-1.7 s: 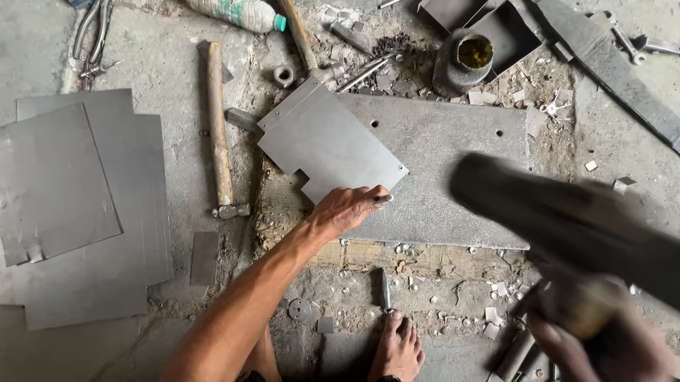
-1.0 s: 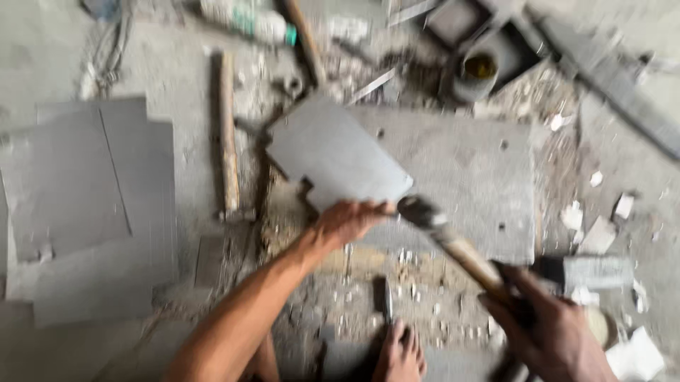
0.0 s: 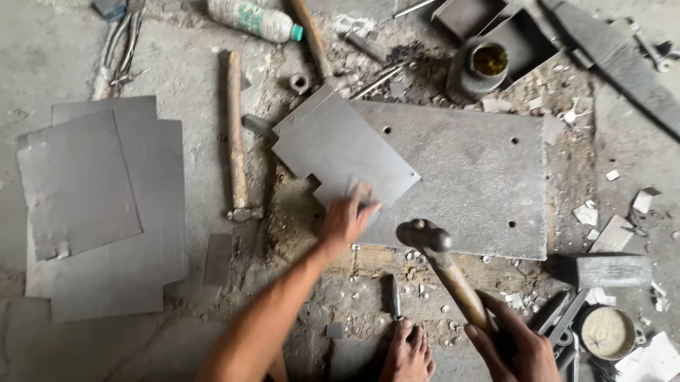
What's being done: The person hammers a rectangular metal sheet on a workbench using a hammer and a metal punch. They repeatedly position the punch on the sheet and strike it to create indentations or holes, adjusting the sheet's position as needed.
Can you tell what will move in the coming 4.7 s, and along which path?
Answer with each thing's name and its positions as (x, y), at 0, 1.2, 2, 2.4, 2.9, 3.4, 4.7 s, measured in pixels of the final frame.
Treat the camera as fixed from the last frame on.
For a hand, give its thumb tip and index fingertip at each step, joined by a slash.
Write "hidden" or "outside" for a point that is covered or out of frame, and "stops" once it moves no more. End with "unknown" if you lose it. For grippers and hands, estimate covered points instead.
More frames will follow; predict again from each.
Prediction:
notched metal sheet with punched holes: (344, 161) (325, 164) (329, 168) (331, 170) (336, 167) (368, 166) (368, 178)
ball-peen hammer with wooden handle: (455, 281) (431, 266) (411, 253) (454, 251) (421, 256) (485, 271) (481, 286)
long steel punch: (364, 198) (335, 170) (338, 173) (298, 159) (268, 166) (309, 176) (327, 190)
left hand: (378, 196)/(375, 188) (349, 171)/(343, 164) (352, 176)/(349, 174) (316, 166)/(312, 161) (290, 180)/(255, 169) (321, 187)/(299, 198) (335, 187)/(327, 177)
right hand: (471, 327)/(483, 295) (424, 285)/(436, 253) (414, 275)/(423, 255) (453, 278)/(461, 268) (424, 283)/(436, 267) (474, 290)/(476, 287) (472, 309)/(473, 311)

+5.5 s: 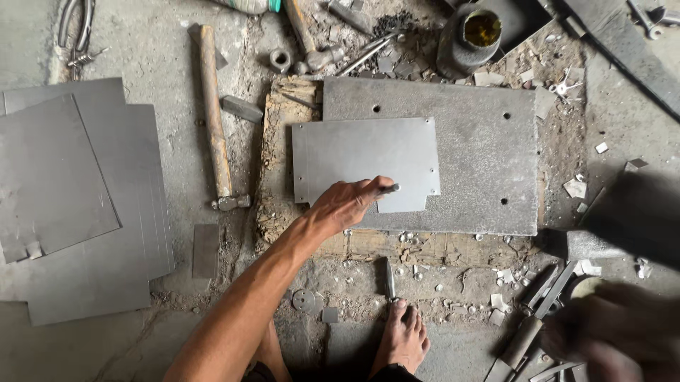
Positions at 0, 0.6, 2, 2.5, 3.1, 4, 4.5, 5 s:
notched metal sheet with punched holes: (365, 164) (365, 164) (363, 148) (361, 154) (361, 157) (359, 155) (362, 175) (362, 170)
ball-peen hammer with wooden handle: (627, 265) (487, 234) (412, 216) (420, 213) (406, 225) (454, 272) (454, 272) (475, 271)
long steel punch: (387, 190) (377, 195) (334, 149) (336, 155) (334, 157) (289, 164) (288, 187) (315, 173)
left hand: (373, 189)/(389, 185) (362, 188)/(389, 186) (350, 153)/(333, 143) (354, 157)/(340, 149) (350, 159)/(346, 151) (299, 185)/(286, 166) (299, 197)/(280, 184) (318, 170)/(296, 160)
right hand: (524, 309)/(532, 272) (481, 278)/(493, 240) (420, 246)/(428, 225) (426, 244)/(437, 226) (417, 253)/(426, 238) (448, 296)/(455, 298) (449, 298)/(453, 299) (470, 307)/(477, 294)

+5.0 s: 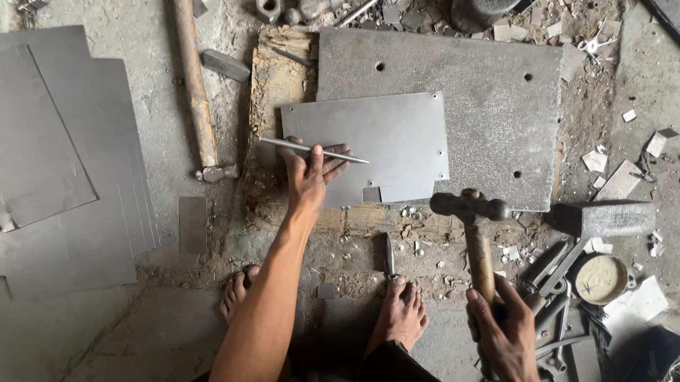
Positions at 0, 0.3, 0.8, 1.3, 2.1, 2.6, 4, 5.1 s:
notched metal sheet with punched holes: (365, 149) (366, 154) (366, 154) (366, 154) (373, 153) (369, 144) (367, 145) (385, 138)
ball-peen hammer with wooden handle: (479, 260) (484, 254) (525, 219) (616, 264) (491, 247) (481, 242) (411, 194) (471, 294)
long steel punch: (313, 150) (328, 147) (393, 163) (386, 156) (363, 174) (368, 101) (355, 138) (306, 148)
left hand: (317, 147)/(292, 135) (339, 145)/(323, 127) (386, 163)/(396, 157) (382, 168)/(386, 165) (371, 184)/(373, 173) (381, 143)/(356, 97) (377, 185)/(356, 110) (323, 157)/(299, 165)
right hand: (472, 298)/(479, 283) (484, 299)/(493, 283) (520, 275)/(542, 238) (536, 269)/(550, 240) (489, 291)/(499, 277) (480, 281)/(500, 248) (420, 222)/(429, 200) (455, 315)/(457, 322)

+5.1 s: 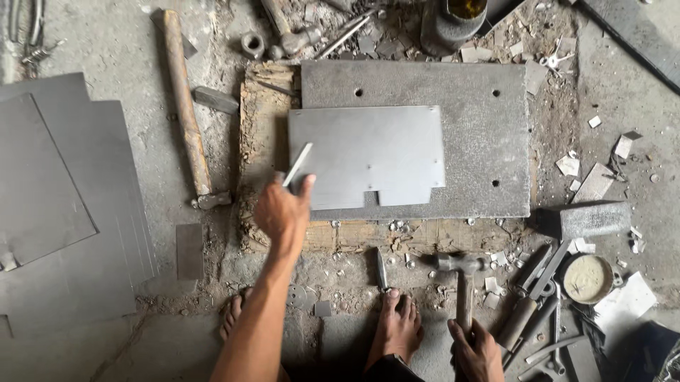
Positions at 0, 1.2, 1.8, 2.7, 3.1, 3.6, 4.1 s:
notched metal sheet with punched holes: (367, 156) (394, 145) stops
ball-peen hammer with wooden handle: (464, 300) (458, 302) (457, 290) (485, 302) (531, 315) (537, 288) (513, 241)
long steel punch: (296, 167) (349, 263) stops
short thin pointed punch: (276, 88) (285, 118) (329, 186) (435, 166) (446, 171) (443, 171) (455, 168)
left hand: (309, 177)/(287, 186) (280, 110)/(287, 112) (329, 185)/(334, 184) (437, 169)/(439, 167) (447, 172)/(451, 173) (447, 167)/(451, 175) (448, 172)/(455, 177)
right hand: (450, 323)/(453, 330) (451, 320)/(476, 300) (441, 305)/(454, 285) (475, 317)/(492, 298) (520, 328)/(538, 308) (524, 302)/(545, 277) (503, 253)/(525, 229)

